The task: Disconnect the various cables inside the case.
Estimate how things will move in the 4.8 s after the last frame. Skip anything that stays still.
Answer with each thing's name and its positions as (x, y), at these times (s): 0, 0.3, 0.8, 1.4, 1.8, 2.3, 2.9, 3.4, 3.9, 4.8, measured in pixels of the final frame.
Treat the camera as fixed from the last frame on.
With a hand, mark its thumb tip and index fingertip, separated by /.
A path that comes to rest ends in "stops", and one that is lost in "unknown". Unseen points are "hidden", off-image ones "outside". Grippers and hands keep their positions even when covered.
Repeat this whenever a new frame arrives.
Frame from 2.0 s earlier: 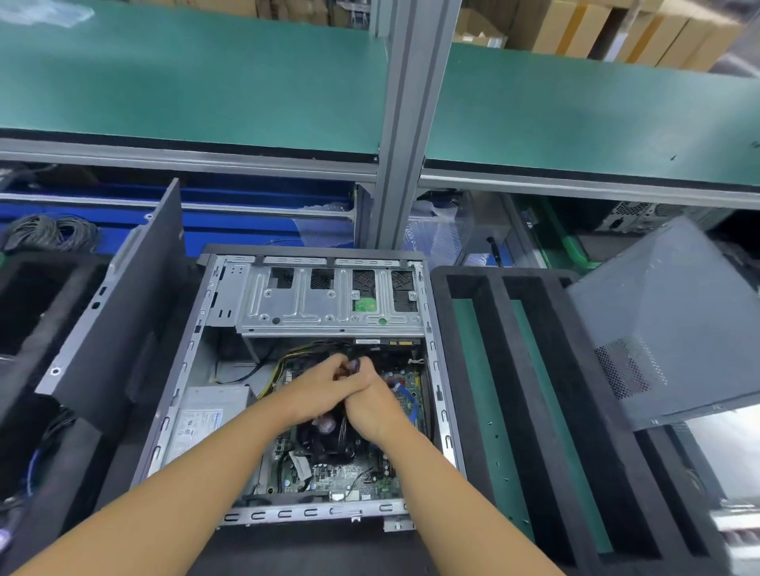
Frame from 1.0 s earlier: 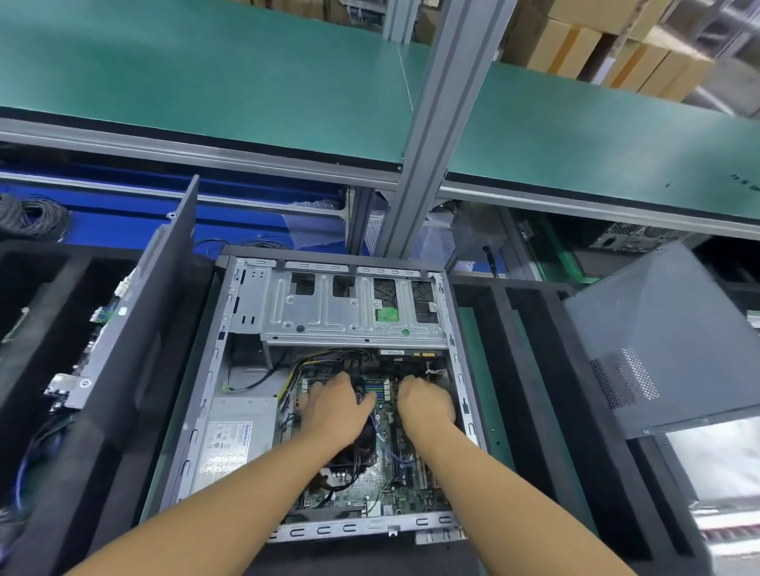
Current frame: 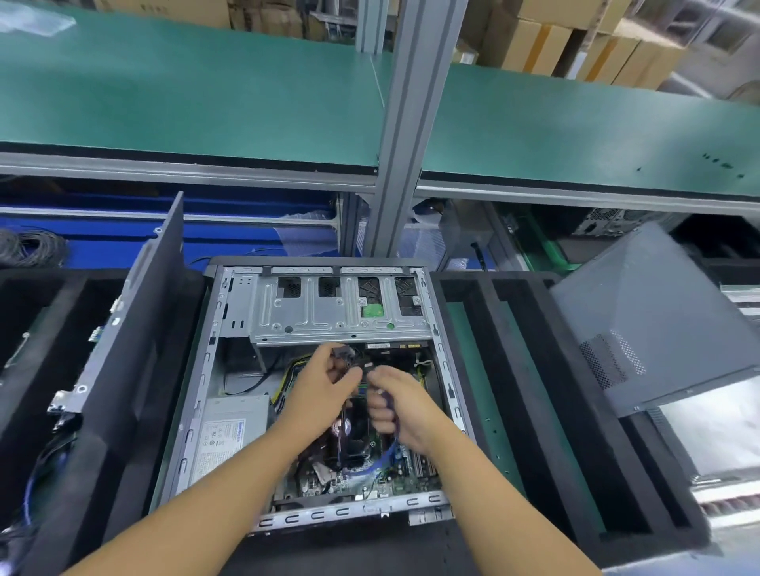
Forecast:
blue and black cable bundle: (368, 410) (368, 380) (443, 358) (550, 385) (561, 379) (543, 374) (547, 396) stops
yellow and black power cable with white connector: (293, 365) (293, 365) (293, 365) (293, 365) (293, 365) (293, 365) (293, 365) (293, 365) (306, 358) (321, 359)
left hand: (356, 368)/(352, 359) (356, 314)/(363, 311) (455, 331)/(450, 299) (554, 377)/(549, 364) (555, 397)/(551, 374) (517, 396)/(516, 379) (406, 342)/(425, 348) (334, 441)/(325, 399) (315, 386)/(320, 393) (366, 355)/(353, 345)
right hand: (365, 377)/(375, 386) (372, 363)/(366, 365) (430, 351)/(417, 332) (550, 396)/(558, 397) (555, 382)/(579, 370) (563, 404)/(548, 391) (448, 333)/(435, 332) (392, 405)/(377, 400) (375, 408)/(368, 399) (379, 398)/(371, 397)

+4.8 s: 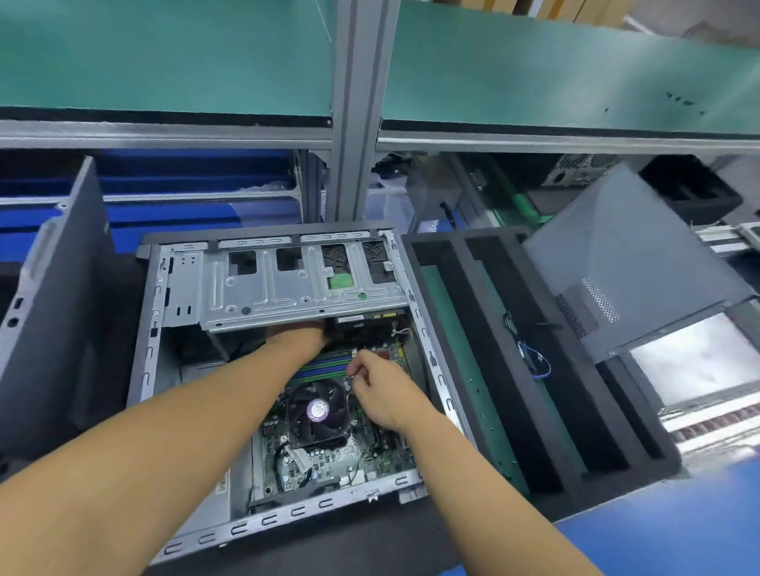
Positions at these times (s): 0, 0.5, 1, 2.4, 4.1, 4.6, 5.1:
left hand: (340, 329)/(324, 320) (327, 337)/(327, 333) (326, 341)/(326, 335) (320, 334)/(317, 329) (279, 349)/(260, 363) (281, 347)/(263, 356) (284, 350)/(273, 349)

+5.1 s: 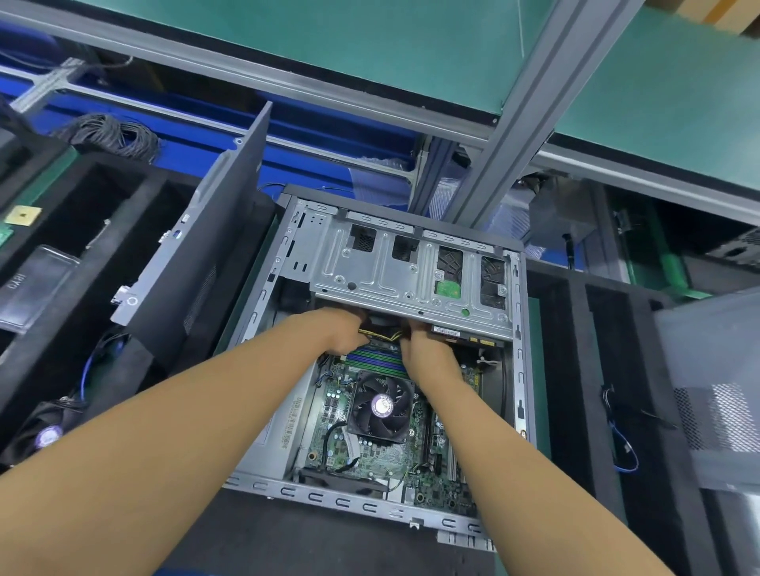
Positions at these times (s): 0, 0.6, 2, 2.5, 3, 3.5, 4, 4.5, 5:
yellow and black power cable with white connector: (378, 334) (370, 342) (389, 338) (341, 335) (341, 315) (340, 326) (329, 318) (312, 303) (325, 315)
left hand: (367, 334)/(356, 327) (353, 336)/(335, 340) (355, 333)/(349, 339) (368, 322)/(364, 324) (333, 318)/(329, 323) (339, 339)/(323, 337) (322, 325)/(318, 336) (305, 308)/(300, 309) (311, 324)/(309, 330)
right hand: (407, 334)/(415, 330) (392, 364)/(400, 361) (414, 349)/(411, 345) (423, 359)/(423, 350) (423, 359)/(421, 351) (421, 361)/(415, 356) stops

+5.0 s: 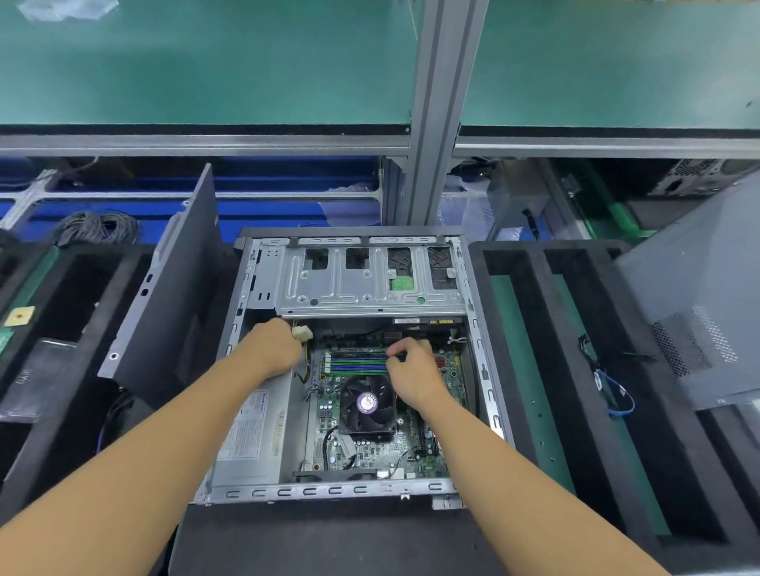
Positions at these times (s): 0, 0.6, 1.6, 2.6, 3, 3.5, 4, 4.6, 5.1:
left hand: (287, 346)/(286, 352) (284, 343)/(280, 356) (296, 350)/(295, 364) (303, 347)/(302, 361) (312, 345)/(309, 362) (315, 342)/(319, 357) (320, 349)/(324, 357) (420, 356)/(421, 363) (440, 340)/(432, 343)
right hand: (393, 358)/(387, 355) (391, 358)/(387, 356) (335, 347)/(336, 343) (346, 343)/(349, 352) (413, 344)/(415, 347) (366, 330)/(368, 339) (341, 345)/(354, 344) (418, 416)/(423, 425) (413, 408)/(414, 408)

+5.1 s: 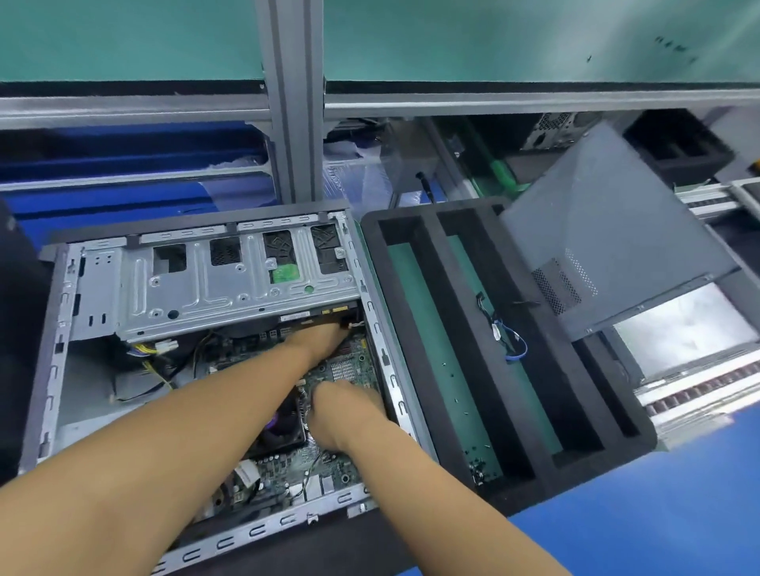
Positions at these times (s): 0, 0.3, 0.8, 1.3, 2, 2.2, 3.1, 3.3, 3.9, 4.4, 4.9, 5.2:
black cable with small yellow connector: (355, 325) (354, 326) (354, 326) (356, 326) (360, 327) (359, 326) (359, 328) (356, 328) (345, 338) stops
left hand: (344, 324)/(337, 328) (342, 323)/(336, 333) (336, 327)/(330, 338) (295, 322)/(332, 322) (371, 332)/(351, 345) (364, 331)/(347, 341) (354, 330)/(351, 336) (350, 326)/(341, 342) (313, 349)/(298, 353) (302, 377)/(310, 366) (292, 454)/(331, 397) (291, 450)/(328, 402)
right hand: (320, 407)/(323, 405) (322, 400)/(327, 400) (322, 390)/(332, 394) (322, 394)/(330, 400) (325, 397)/(335, 401) (323, 397)/(336, 401) (326, 394)/(335, 403) (323, 395)/(333, 403) (346, 405)/(349, 405) (359, 388)/(338, 394) (384, 425)/(382, 414) (383, 412)/(383, 409)

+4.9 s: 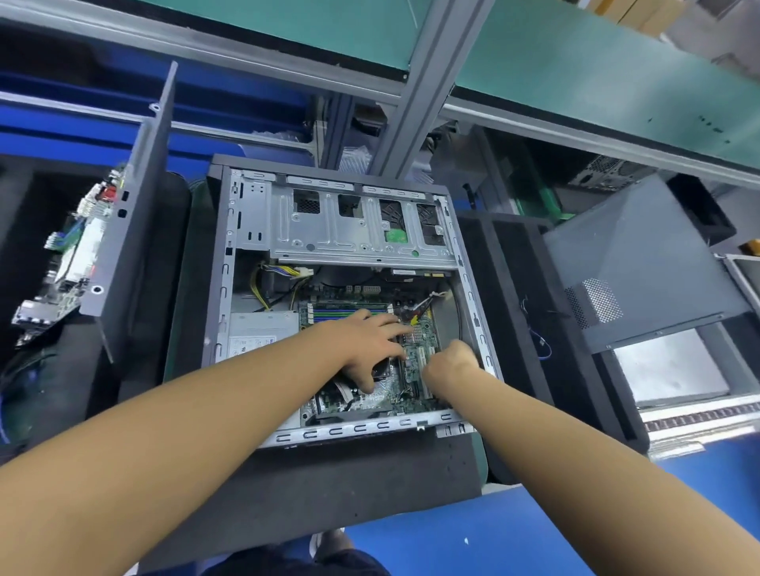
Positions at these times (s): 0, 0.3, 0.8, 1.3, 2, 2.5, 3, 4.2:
right hand: (446, 384)/(440, 375) (447, 372)/(444, 371) (440, 349)/(437, 351) (414, 350)/(422, 351) (413, 396)/(416, 371) (396, 398)/(397, 391) (396, 396)/(398, 398) (409, 369)/(407, 370)

